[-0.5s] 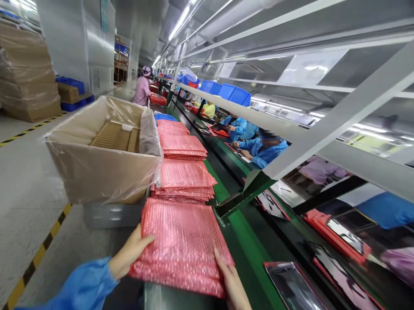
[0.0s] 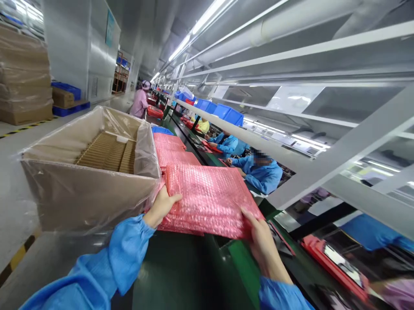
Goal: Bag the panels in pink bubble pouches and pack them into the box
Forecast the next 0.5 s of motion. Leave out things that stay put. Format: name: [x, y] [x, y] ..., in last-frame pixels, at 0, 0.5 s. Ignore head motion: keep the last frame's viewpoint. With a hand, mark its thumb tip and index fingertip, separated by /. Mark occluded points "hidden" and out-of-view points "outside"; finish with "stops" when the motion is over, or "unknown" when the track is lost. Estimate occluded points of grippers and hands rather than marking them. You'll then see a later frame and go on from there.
stack of filled pink bubble pouches: [207, 200] [192, 186]
left hand: [181, 196]/[179, 186] [169, 184]/[163, 175]
right hand: [239, 211]/[236, 210] [214, 215]/[219, 210]

